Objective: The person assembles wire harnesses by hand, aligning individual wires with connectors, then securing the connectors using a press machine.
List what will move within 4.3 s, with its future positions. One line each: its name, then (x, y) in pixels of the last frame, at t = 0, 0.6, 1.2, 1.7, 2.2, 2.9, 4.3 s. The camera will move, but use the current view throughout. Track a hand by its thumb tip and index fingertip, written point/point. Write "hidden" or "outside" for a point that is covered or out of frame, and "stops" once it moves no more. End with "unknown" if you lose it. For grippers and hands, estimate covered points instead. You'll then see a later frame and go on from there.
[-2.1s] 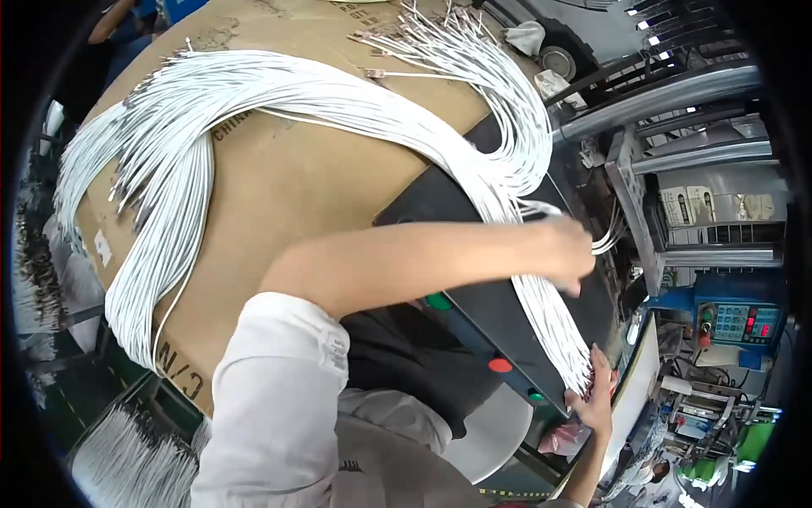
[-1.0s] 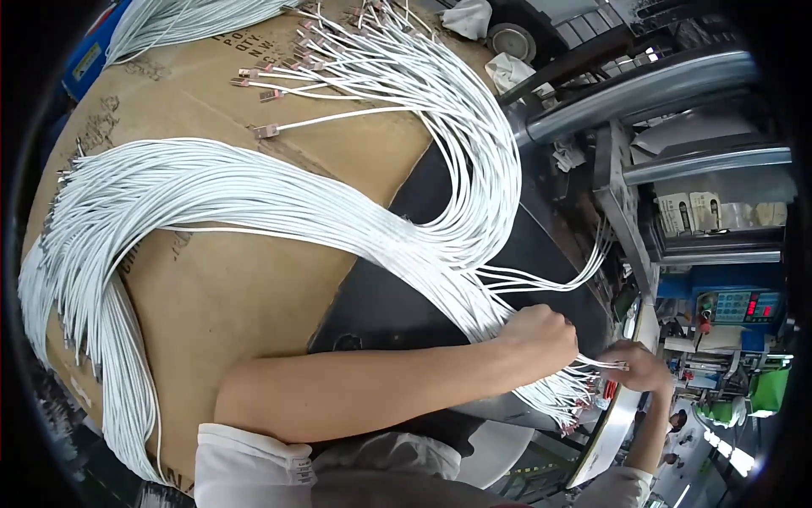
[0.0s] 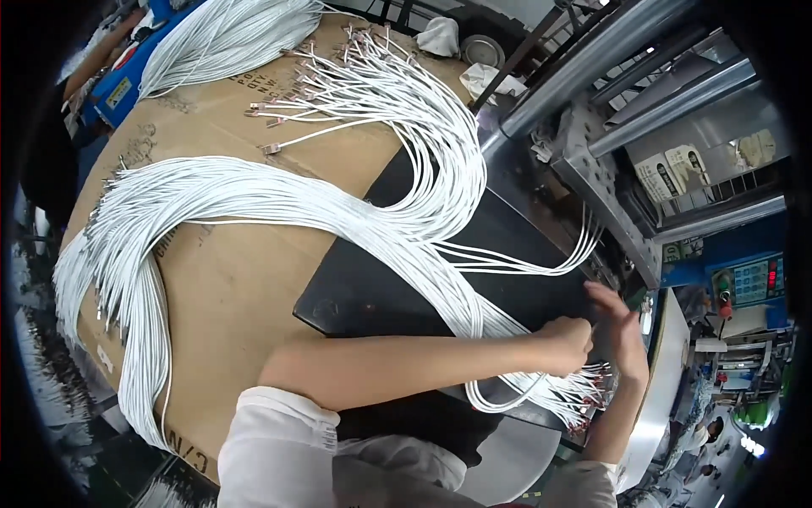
metal connector jig bar: hidden (583, 287) (594, 268) (594, 270) (583, 284) (569, 291) (569, 304)
small bunch of white cables: (497, 406) (495, 400) (503, 376) (504, 375) (515, 373) (507, 373) (541, 358)
small bunch of white cables: (514, 264) (514, 264) (514, 264) (514, 264) (514, 264) (514, 264) (540, 257)
left hand: (591, 349)/(582, 352) (583, 335)/(575, 338) (571, 331)/(567, 329) (573, 327)/(565, 329) (577, 324)/(569, 328) (562, 326)/(555, 322) (590, 242)/(575, 231)
right hand: (624, 314)/(602, 287) (593, 314)/(596, 309) (604, 303)/(587, 303) (604, 304)/(586, 298) (585, 319)/(579, 308) (576, 319)/(576, 299) (613, 200)/(617, 191)

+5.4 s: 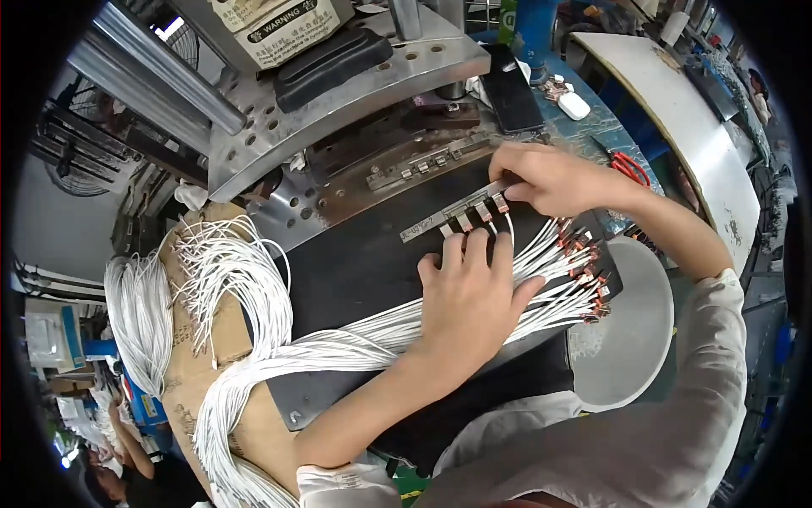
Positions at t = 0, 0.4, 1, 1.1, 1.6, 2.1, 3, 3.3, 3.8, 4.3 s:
small bunch of white cables: (488, 254) (400, 226) (383, 239) (384, 240) (376, 229) (376, 229) (376, 229) (304, 212) (297, 221) (297, 221)
left hand: (527, 277)/(503, 246) (429, 161)/(413, 176) (397, 150)/(377, 157) (398, 141)/(375, 142) (384, 198)/(351, 175) (386, 416)/(393, 398) (420, 316)/(422, 288) (348, 253)/(344, 237) (354, 264)/(348, 248) (355, 261)/(347, 256)
right hand: (509, 192)/(495, 178) (410, 96)/(398, 79) (378, 109)/(374, 80) (374, 109)/(374, 86) (430, 172)/(414, 143) (564, 342)/(547, 330) (511, 439)/(483, 428) (442, 221)/(436, 209) (452, 255)/(433, 245) (450, 272)/(458, 261)

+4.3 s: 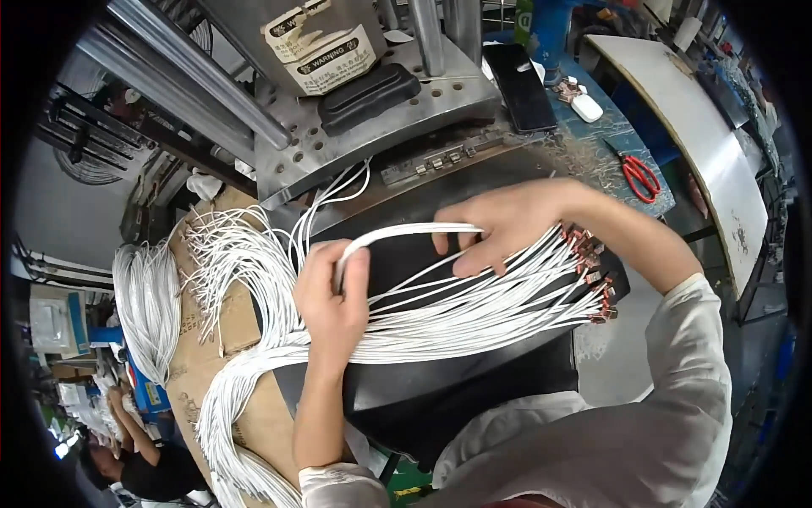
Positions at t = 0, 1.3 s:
small bunch of white cables: (396, 230) (457, 325)
left hand: (369, 257)/(361, 251) (458, 230)/(469, 222)
right hand: (463, 270)/(470, 260) (453, 173)/(446, 134)

